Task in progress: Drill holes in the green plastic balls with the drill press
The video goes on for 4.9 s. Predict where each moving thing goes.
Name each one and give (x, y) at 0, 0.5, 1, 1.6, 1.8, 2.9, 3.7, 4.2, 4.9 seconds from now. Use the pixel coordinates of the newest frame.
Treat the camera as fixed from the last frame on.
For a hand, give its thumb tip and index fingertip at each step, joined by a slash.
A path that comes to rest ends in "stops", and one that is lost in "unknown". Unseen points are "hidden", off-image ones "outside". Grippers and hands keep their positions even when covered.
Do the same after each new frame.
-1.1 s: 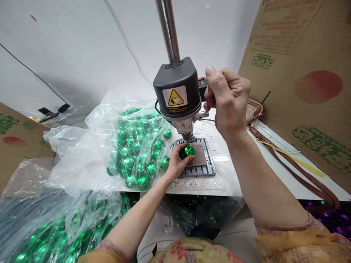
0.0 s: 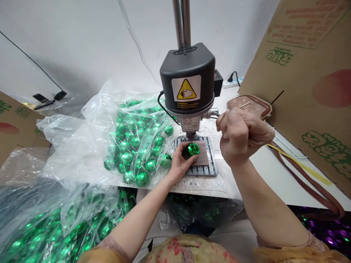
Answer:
drill press feed lever: (219, 118) (217, 119) (217, 116) (218, 109) (217, 109) (221, 108) (222, 109) (223, 109) (219, 117)
shiny green plastic ball: (166, 161) (166, 161) (166, 161) (166, 161) (166, 161) (183, 148) (189, 148) (193, 150) (193, 150)
left hand: (198, 155)/(191, 144) (198, 154)/(191, 144) (198, 154)/(191, 144) (202, 220)/(209, 214) (187, 164)/(192, 160) (181, 139)/(183, 139) (194, 152)/(188, 139) (197, 156)/(192, 142) (197, 156)/(191, 143)
right hand: (229, 114)/(235, 141) (224, 129)/(238, 146) (232, 104)/(236, 134) (229, 64)/(238, 102) (231, 65)/(239, 102) (233, 69)/(236, 104) (231, 68)/(239, 106) (230, 69)/(239, 106) (230, 113)/(237, 138)

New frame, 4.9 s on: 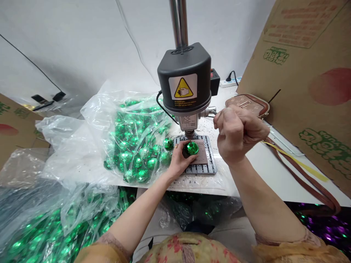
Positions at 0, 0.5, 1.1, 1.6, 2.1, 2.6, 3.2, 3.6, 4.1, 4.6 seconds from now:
drill press feed lever: (216, 115) (216, 117) (216, 112) (216, 110) (217, 110) (218, 109) (217, 108) (217, 107) (215, 114) (213, 115)
shiny green plastic ball: (192, 149) (192, 149) (192, 149) (200, 206) hidden hidden hidden hidden hidden hidden
shiny green plastic ball: (168, 145) (168, 145) (168, 145) (168, 145) (170, 143) (179, 142) (187, 146) (191, 149) stops
left hand: (196, 155)/(190, 142) (197, 155)/(190, 142) (196, 154)/(190, 143) (203, 222)/(209, 208) (166, 146)/(173, 142) (184, 143)/(177, 136) (192, 147)/(184, 140) (196, 155)/(190, 142) stops
right hand: (225, 111)/(233, 136) (221, 123)/(232, 144) (224, 90)/(231, 121) (229, 70)/(234, 105) (226, 70)/(234, 108) (227, 74)/(235, 110) (228, 73)/(233, 109) (222, 67)/(230, 103) (226, 95)/(231, 126) (224, 114)/(233, 137)

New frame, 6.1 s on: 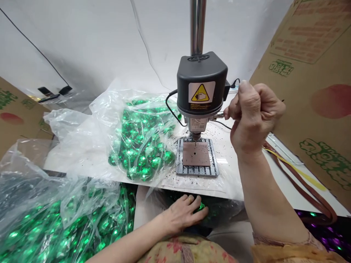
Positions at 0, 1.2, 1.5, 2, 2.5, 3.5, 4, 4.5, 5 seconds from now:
shiny green plastic ball: hidden (172, 144) (172, 144) (170, 141) (184, 145) (195, 150) stops
left hand: (201, 221)/(207, 209) (154, 157)/(153, 143) (155, 162)/(153, 147) (173, 149)/(177, 140) (185, 143)/(182, 138) (198, 157)/(194, 143) stops
right hand: (242, 83)/(243, 113) (243, 88)/(241, 119) (244, 88)/(243, 120) (244, 89)/(243, 120) (244, 90)/(243, 121) (244, 82)/(242, 114) (240, 102)/(236, 131) (237, 117)/(241, 142) (232, 124)/(238, 145)

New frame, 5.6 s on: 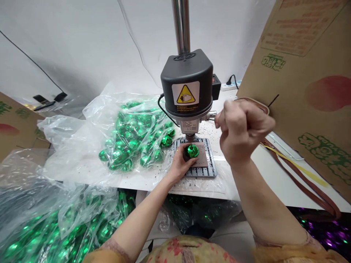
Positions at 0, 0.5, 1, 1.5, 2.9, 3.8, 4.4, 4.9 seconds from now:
shiny green plastic ball: (192, 151) (198, 213) hidden hidden hidden hidden hidden hidden
shiny green plastic ball: (167, 142) (167, 142) (165, 141) (182, 147) (195, 152) (193, 150) (193, 151) (201, 211)
left hand: (197, 156)/(191, 144) (195, 220)/(205, 214) (171, 141)/(173, 136) (180, 145)/(177, 138) (197, 155)/(190, 145) (197, 156)/(190, 146) (197, 156)/(190, 146) (201, 220)/(203, 208)
right hand: (226, 103)/(231, 134) (228, 82)/(235, 115) (229, 88)/(234, 119) (231, 90)/(232, 122) (229, 90)/(232, 123) (223, 128)/(234, 148) (223, 126)/(232, 149) (228, 93)/(236, 122)

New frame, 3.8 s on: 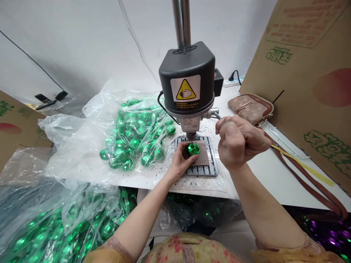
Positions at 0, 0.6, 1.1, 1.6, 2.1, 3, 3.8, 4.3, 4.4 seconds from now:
drill press feed lever: (218, 118) (219, 118) (220, 115) (219, 116) (221, 115) (224, 116) (226, 112) (223, 113) (222, 115)
shiny green plastic ball: (193, 149) (194, 150) (202, 213) hidden hidden hidden hidden hidden hidden
shiny green plastic ball: (171, 130) (171, 130) (171, 130) (171, 130) (173, 129) (188, 152) (195, 150) stops
left hand: (198, 155)/(191, 145) (198, 154)/(191, 144) (202, 219)/(204, 207) (179, 150)/(184, 146) (173, 133)/(176, 127) (187, 154)/(184, 144) (194, 153)/(191, 142) (197, 155)/(191, 144) (198, 155)/(191, 143)
right hand: (226, 126)/(237, 147) (225, 124)/(235, 148) (232, 88)/(239, 119) (236, 95)/(239, 123) (233, 94)/(236, 129) (233, 98)/(235, 130) (232, 82)/(237, 118) (233, 85)/(234, 122) (233, 100)/(233, 133)

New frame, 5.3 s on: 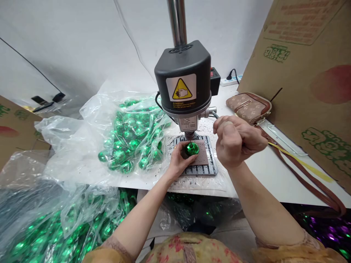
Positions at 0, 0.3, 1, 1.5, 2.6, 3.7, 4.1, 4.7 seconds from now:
shiny green plastic ball: (192, 149) (192, 149) (191, 181) hidden hidden hidden hidden hidden
shiny green plastic ball: hidden hidden hidden hidden (172, 142) (188, 144) (190, 146) (192, 149)
left hand: (196, 154)/(190, 144) (196, 155)/(190, 144) (198, 186)/(189, 172) (188, 184)/(195, 179) (174, 141)/(175, 133) (189, 145)/(186, 137) (192, 150)/(187, 139) (196, 155)/(190, 143)
right hand: (223, 125)/(234, 146) (221, 130)/(233, 148) (231, 78)/(232, 110) (230, 83)/(233, 118) (232, 90)/(234, 124) (230, 94)/(230, 128) (231, 95)/(231, 128) (231, 87)/(231, 123)

